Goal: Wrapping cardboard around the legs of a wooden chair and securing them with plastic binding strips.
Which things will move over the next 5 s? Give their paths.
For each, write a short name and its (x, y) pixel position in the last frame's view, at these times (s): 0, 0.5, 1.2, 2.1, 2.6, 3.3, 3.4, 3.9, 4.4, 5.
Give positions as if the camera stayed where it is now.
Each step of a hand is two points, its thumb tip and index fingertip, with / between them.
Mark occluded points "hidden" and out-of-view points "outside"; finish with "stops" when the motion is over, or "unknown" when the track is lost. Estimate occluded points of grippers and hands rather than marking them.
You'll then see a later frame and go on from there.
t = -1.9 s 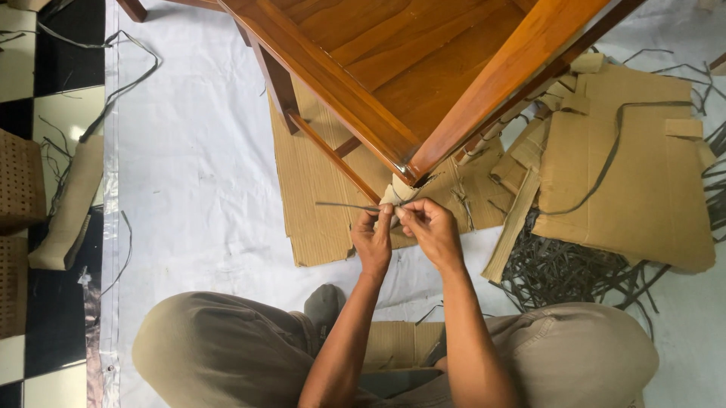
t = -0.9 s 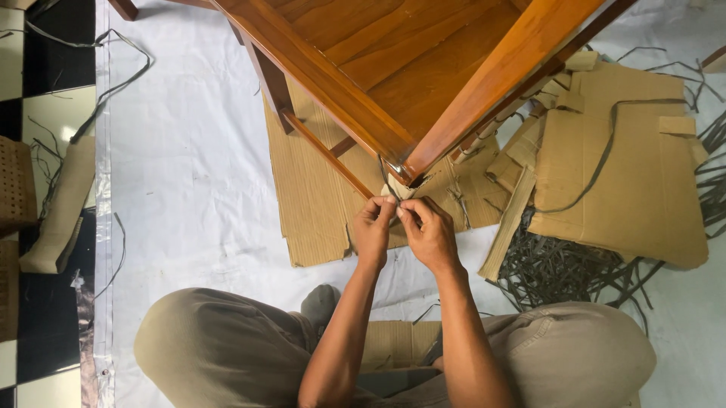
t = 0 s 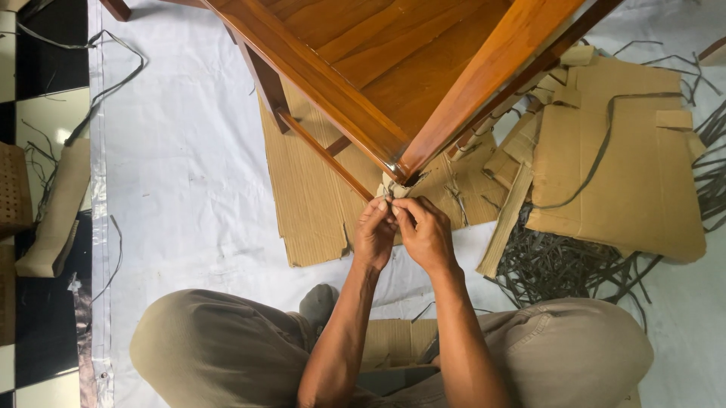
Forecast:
left hand: (384, 202)/(390, 199) (394, 213)/(391, 211) (378, 197)/(377, 208) (369, 185)/(373, 193) (364, 183)/(370, 188) (395, 204)/(393, 207) (397, 204)/(394, 210) (394, 199)/(392, 203) stops
right hand: (395, 208)/(393, 204) (397, 212)/(394, 208) (399, 213)/(396, 206) (409, 206)/(410, 204) (411, 208)/(409, 205) (406, 210)/(400, 199) (403, 209)/(396, 198) (394, 211)/(391, 207) (399, 205)/(398, 203) (401, 199)/(401, 196)

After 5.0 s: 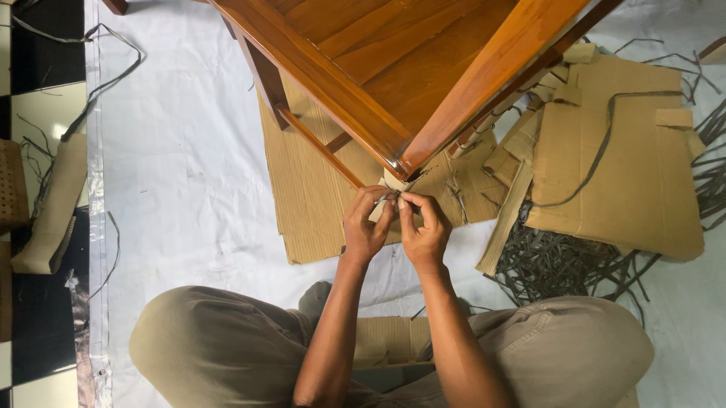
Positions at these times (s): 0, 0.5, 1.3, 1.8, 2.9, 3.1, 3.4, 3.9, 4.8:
left hand: (392, 199)/(393, 197) (391, 199)/(394, 196) (392, 203)/(391, 199) (384, 198)/(385, 198) (364, 189)/(372, 193) (366, 199)/(373, 207) (392, 227)/(393, 237) (418, 274)/(416, 276) (412, 277)/(409, 277)
right hand: (402, 198)/(402, 195) (397, 205)/(395, 200) (397, 211)/(394, 205) (403, 208)/(403, 200) (432, 207)/(431, 202) (433, 212)/(431, 208) (433, 229)/(432, 229) (471, 265)/(472, 264) (513, 282)/(507, 279)

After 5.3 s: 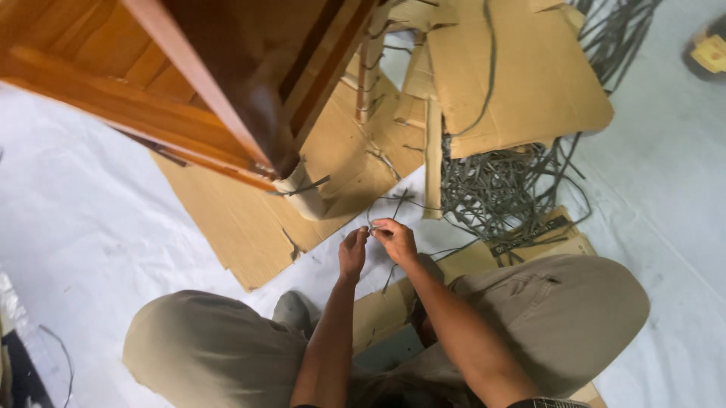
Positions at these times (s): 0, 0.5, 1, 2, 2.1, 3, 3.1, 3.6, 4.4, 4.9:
dark plastic binding strip: (372, 227) (344, 231) (338, 174) (281, 177) (299, 183) (307, 201) (307, 201) (302, 200) (296, 202) (290, 208)
left hand: (363, 229)/(366, 230) (345, 231)/(345, 231) (274, 207)/(270, 203) (263, 193)/(266, 195) (271, 195)/(277, 199) (302, 199)/(302, 199) (303, 200)/(301, 199) (304, 204)/(301, 200) (299, 222)/(301, 221) (296, 229)/(300, 226)
right hand: (372, 234)/(372, 224) (344, 234)/(344, 229) (340, 182)/(343, 173) (323, 173)/(321, 172) (324, 175)/(323, 176) (311, 197)/(312, 195) (313, 196)/(314, 194) (307, 195)/(309, 195) (302, 205)/(299, 197) (296, 209)/(293, 206)

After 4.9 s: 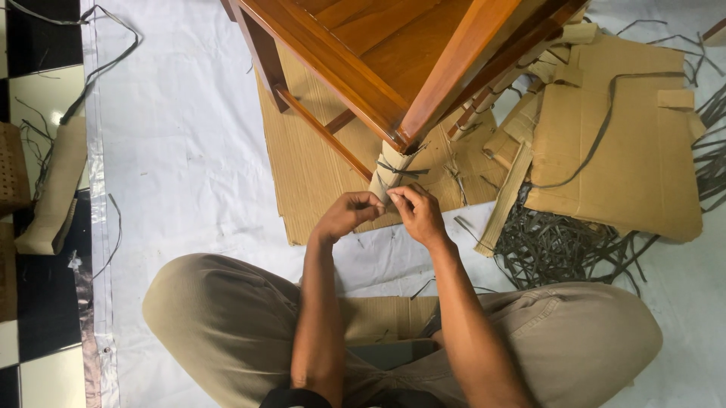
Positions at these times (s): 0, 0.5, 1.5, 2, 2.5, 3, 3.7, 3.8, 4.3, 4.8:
left hand: (381, 213)/(385, 211) (370, 179)/(380, 188) (378, 195)/(375, 195) (370, 185)/(372, 196) (365, 176)/(368, 184) (367, 174)/(371, 179) (392, 192)/(387, 198) (391, 189)/(388, 196) (391, 185)/(388, 186) (390, 185)/(391, 187)
right hand: (392, 195)/(388, 192) (388, 196)/(388, 196) (392, 193)/(387, 188) (401, 185)/(407, 191) (413, 180)/(417, 189) (407, 189)/(400, 189) (389, 193)/(385, 185) (393, 191)/(388, 186) (397, 194)/(392, 191) (395, 188)/(398, 186)

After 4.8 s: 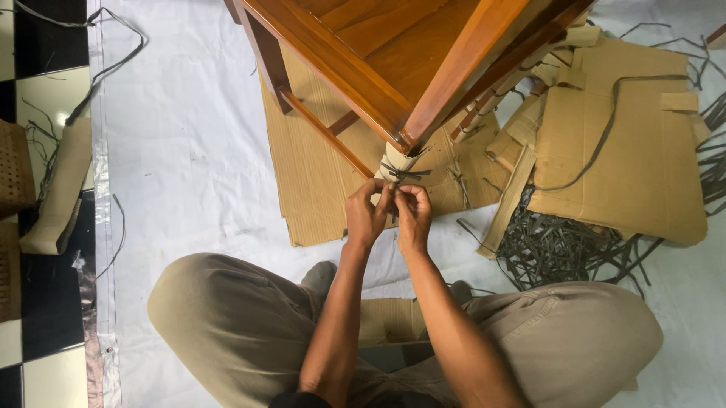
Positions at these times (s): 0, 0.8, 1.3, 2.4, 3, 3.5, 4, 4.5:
left hand: (391, 187)/(392, 189) (389, 192)/(385, 183) (391, 187)/(385, 183) (378, 177)/(380, 178) (377, 190)/(378, 193) (408, 229)/(410, 232) (415, 255)/(414, 257) (421, 247)/(419, 249)
right hand: (395, 190)/(399, 188) (392, 197)/(388, 188) (391, 193)/(393, 187) (421, 183)/(422, 187) (442, 189)/(439, 190) (453, 223)/(453, 224) (473, 252)/(472, 245) (464, 249)/(463, 238)

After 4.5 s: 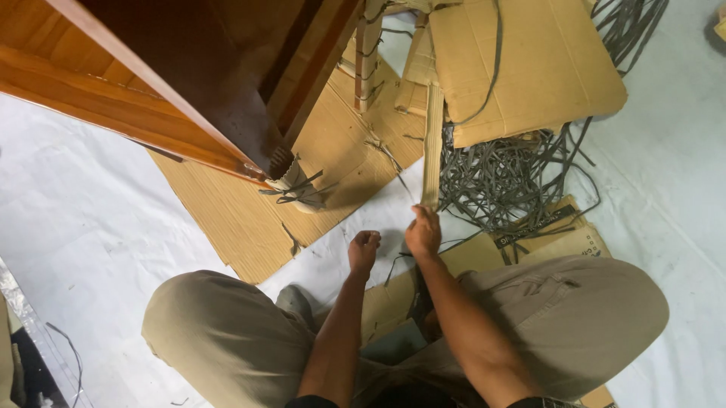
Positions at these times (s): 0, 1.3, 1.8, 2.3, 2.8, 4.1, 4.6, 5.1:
dark plastic binding strip: (415, 204) (341, 202) (310, 183) (298, 208) (300, 212) (291, 218) stops
left hand: (377, 235)/(377, 235) (271, 198)/(269, 194) (279, 183)/(285, 174) (280, 204)/(285, 206) (298, 202)/(300, 202) (299, 210)/(300, 212) (295, 210)/(296, 211) (303, 214)/(302, 214)
right hand: (417, 220)/(412, 210) (347, 177)/(349, 181) (317, 171)/(315, 172) (327, 183)/(326, 186) (309, 204)/(311, 202) (305, 218)/(302, 216) (305, 217)/(302, 212) (312, 215)/(311, 218)

